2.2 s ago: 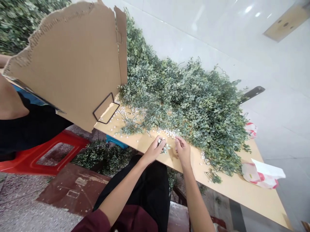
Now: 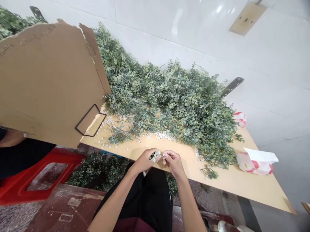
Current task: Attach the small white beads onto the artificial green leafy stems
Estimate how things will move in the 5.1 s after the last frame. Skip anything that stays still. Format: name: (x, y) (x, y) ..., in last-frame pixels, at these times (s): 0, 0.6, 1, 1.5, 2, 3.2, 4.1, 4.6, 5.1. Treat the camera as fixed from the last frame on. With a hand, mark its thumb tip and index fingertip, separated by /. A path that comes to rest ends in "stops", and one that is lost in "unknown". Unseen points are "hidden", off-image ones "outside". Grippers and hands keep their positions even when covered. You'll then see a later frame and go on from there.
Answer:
green leafy stem: hidden hidden hidden hidden hidden (216, 131) (179, 169) (192, 174) (181, 169)
small green leafy sprig: hidden hidden hidden hidden hidden hidden (158, 161) (153, 149) (168, 139)
left hand: (162, 156)/(160, 158) (162, 156)/(159, 158) (161, 156)/(160, 159) (160, 156)/(159, 158) (160, 156)/(158, 158) (138, 174)/(141, 167) (164, 161)/(162, 158) (153, 146)/(151, 140) (164, 145)/(167, 136)
right hand: (164, 154)/(163, 155) (164, 154)/(163, 155) (164, 153)/(163, 156) (163, 154)/(162, 156) (161, 158)/(159, 154) (238, 119)/(234, 119) (182, 148)/(179, 154) (199, 154)/(196, 158) (191, 157)/(188, 161)

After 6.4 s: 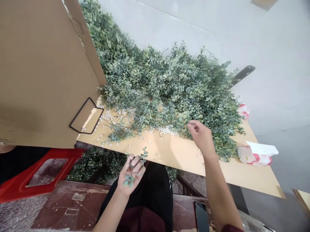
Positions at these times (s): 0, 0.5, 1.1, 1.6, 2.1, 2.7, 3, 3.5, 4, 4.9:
green leafy stem: (135, 169) (147, 165) (152, 165) (157, 170) (157, 159) (164, 151) stops
left hand: (132, 158)/(130, 161) (144, 158)/(148, 158) (148, 161)/(153, 159) (148, 161)/(154, 161) (147, 156)/(152, 157) (164, 155)/(167, 157) (163, 152)/(166, 154) (164, 154)/(164, 158) stops
right hand: (189, 125)/(187, 122) (150, 170)/(147, 162) (160, 170)/(159, 168) (164, 175)/(162, 177) (156, 167)/(154, 171) (164, 141)/(162, 141) (166, 142)/(165, 143) (168, 153)/(166, 152) (168, 155)/(166, 153) (167, 153)/(166, 155)

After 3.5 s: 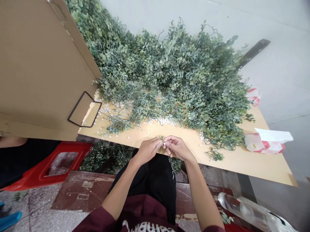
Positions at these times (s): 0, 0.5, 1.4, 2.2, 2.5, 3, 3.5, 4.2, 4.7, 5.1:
right hand: (166, 143)/(164, 142) (166, 144)/(164, 143) (165, 142)/(164, 145) (165, 126)/(166, 128) (168, 138)/(167, 135) (166, 142)/(165, 144) (165, 141)/(165, 144) (163, 141)/(163, 144) (163, 142)/(163, 146) (170, 128)/(169, 125)

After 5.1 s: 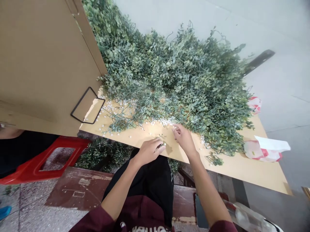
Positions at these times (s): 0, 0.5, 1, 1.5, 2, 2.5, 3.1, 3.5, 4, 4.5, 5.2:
left hand: (164, 146)/(163, 148) (161, 143)/(162, 139) (161, 142)/(163, 141) (162, 142)/(160, 145) (160, 142)/(159, 146) (160, 141)/(157, 146) (160, 141)/(156, 146) (159, 141)/(156, 146) (159, 141)/(157, 147) (158, 141)/(155, 145) (160, 140)/(158, 144)
right hand: (173, 130)/(172, 127) (175, 130)/(173, 129) (173, 141)/(171, 137) (170, 145)/(169, 145) (165, 144)/(164, 143) (164, 143)/(164, 145) (163, 142)/(162, 144) (163, 142)/(162, 144) (162, 143)/(161, 144) (161, 144)/(160, 144) (172, 131)/(171, 129)

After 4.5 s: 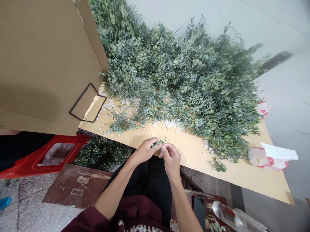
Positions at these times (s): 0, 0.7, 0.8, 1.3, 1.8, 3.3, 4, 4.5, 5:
green leafy stem: (159, 142) (160, 145) (162, 144) (167, 146) (163, 149) (164, 154) (164, 153) stops
left hand: (161, 144)/(157, 149) (163, 144)/(161, 147) (165, 147)/(165, 144) (166, 149)/(168, 147) (165, 150)/(169, 149) (166, 153)/(167, 156) (164, 153)/(168, 155) (165, 152)/(168, 154) (168, 152)/(166, 154)
right hand: (163, 147)/(162, 147) (175, 133)/(174, 132) (175, 132)/(174, 133) (180, 140)/(177, 140) (175, 151)/(173, 150) (172, 151)/(171, 156) (172, 152)/(170, 156) (173, 151)/(171, 153) (172, 154)/(171, 155)

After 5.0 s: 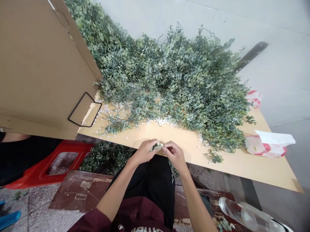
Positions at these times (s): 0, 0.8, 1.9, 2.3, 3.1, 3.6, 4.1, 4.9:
green leafy stem: (157, 146) (151, 144) hidden hidden hidden hidden hidden hidden
green leafy stem: hidden hidden (199, 96) (268, 62) (159, 156) (153, 154) (153, 152) (152, 139)
left hand: (160, 147)/(159, 149) (158, 143)/(155, 147) (119, 153)/(120, 147) (118, 156)/(120, 151) (155, 158)/(158, 154) (143, 152)/(139, 154) (139, 153)/(137, 152) (155, 142)/(157, 140)
right hand: (164, 148)/(164, 149) (168, 144)/(166, 141) (202, 96)/(199, 94) (259, 70)/(258, 69) (157, 165)/(158, 172) (161, 157)/(160, 164) (157, 158)/(158, 167) (173, 127)/(172, 128)

